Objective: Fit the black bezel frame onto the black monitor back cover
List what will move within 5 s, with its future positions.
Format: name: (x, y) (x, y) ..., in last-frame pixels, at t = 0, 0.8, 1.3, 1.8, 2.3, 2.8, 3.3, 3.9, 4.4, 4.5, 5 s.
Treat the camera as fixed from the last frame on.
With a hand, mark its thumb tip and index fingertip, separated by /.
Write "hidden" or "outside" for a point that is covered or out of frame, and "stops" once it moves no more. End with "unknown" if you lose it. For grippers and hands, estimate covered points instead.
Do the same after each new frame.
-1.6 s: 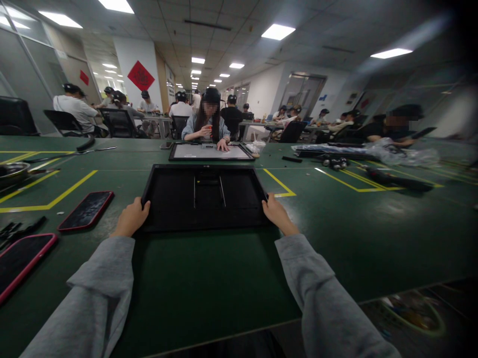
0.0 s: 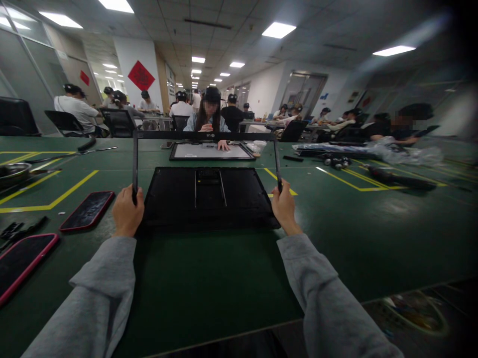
black bezel frame: (206, 136) (206, 136) (206, 143) (206, 154) (207, 154) (206, 155) stops
left hand: (140, 191)/(137, 185) (141, 192)/(136, 185) (143, 194)/(139, 190) (146, 196)/(143, 193) stops
right hand: (277, 189)/(280, 180) (278, 189)/(280, 180) (274, 192)/(275, 184) (271, 195)/(271, 189) stops

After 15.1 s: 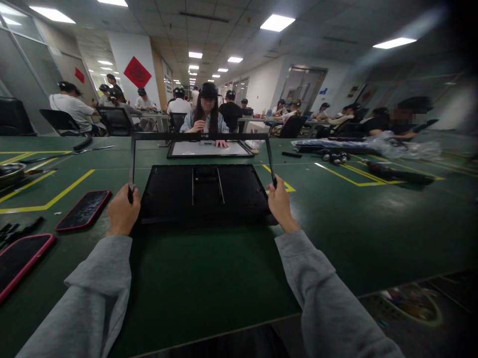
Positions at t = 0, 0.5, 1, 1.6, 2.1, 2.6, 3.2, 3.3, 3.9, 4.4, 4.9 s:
black bezel frame: (202, 136) (205, 105) (203, 109) (204, 154) (203, 163) (203, 164) (220, 165) (227, 165) (249, 165) (259, 160) (262, 158)
black monitor back cover: (204, 194) (204, 194) (204, 194) (204, 194) (204, 194) (204, 195) (223, 196) (230, 196) (260, 192) (274, 185) (276, 183)
left hand: (137, 191)/(134, 186) (124, 188)/(118, 177) (125, 189)/(117, 176) (145, 195)/(143, 188) (147, 200)/(145, 199) (147, 198)/(144, 198) (167, 203)/(169, 197) (174, 202)/(175, 196) (189, 206)/(195, 202) (179, 206)/(184, 204) (179, 206)/(185, 205)
right hand: (273, 186)/(274, 176) (290, 183)/(296, 167) (284, 183)/(290, 167) (273, 192)/(271, 184) (267, 197)/(267, 192) (266, 196)/(266, 193) (288, 197)/(288, 195) (296, 197)/(298, 194) (206, 213)/(208, 195) (233, 207)/(228, 195) (238, 197)/(242, 200)

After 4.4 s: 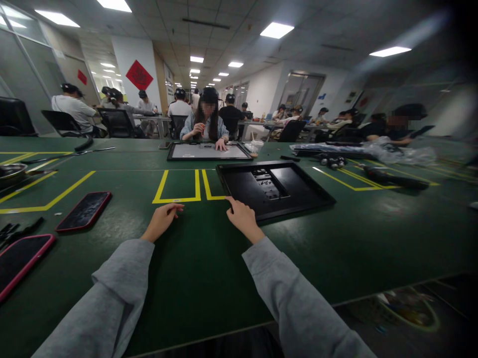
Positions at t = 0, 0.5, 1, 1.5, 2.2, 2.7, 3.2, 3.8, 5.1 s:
black bezel frame: (256, 164) (259, 162) (262, 153) (265, 161) (265, 163) (265, 162) (235, 166) (231, 169) (201, 164)
black monitor back cover: (270, 189) (273, 187) (271, 187) (271, 187) (271, 187) (270, 187) (240, 196) (220, 198) (202, 195)
left hand: (177, 208)/(183, 206) (178, 208)/(184, 207) (177, 209)/(184, 207) (178, 210)/(184, 208) (178, 210)/(185, 208) (179, 210)/(186, 208) (198, 211)/(193, 199) (164, 198)/(164, 192) (145, 201)/(141, 194)
right hand: (231, 210)/(226, 198) (235, 200)/(239, 202) (243, 192)/(248, 194) (248, 196)/(253, 199) (235, 207)/(240, 193) (237, 208)/(233, 193) (200, 228)/(199, 211) (202, 217)/(200, 203) (265, 199)/(265, 192)

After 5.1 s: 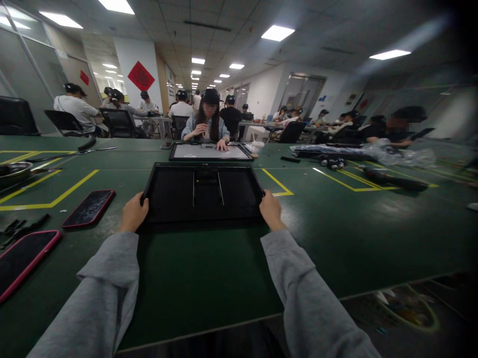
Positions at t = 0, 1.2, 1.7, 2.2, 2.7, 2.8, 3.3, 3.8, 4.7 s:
black bezel frame: (203, 164) (203, 164) (203, 157) (203, 165) (204, 165) (204, 164) (205, 129) (210, 141) (210, 132)
left hand: (148, 199)/(144, 193) (151, 197)/(148, 198) (148, 196)/(144, 194) (151, 204)/(144, 207) (152, 202)/(148, 199) (152, 201)/(149, 198) (142, 191)/(135, 178) (141, 190)/(132, 181) (145, 192)/(139, 184)
right hand: (266, 199)/(265, 192) (263, 198)/(263, 194) (266, 195)/(265, 190) (268, 198)/(268, 193) (266, 197)/(266, 193) (265, 197)/(265, 192) (272, 189)/(274, 182) stops

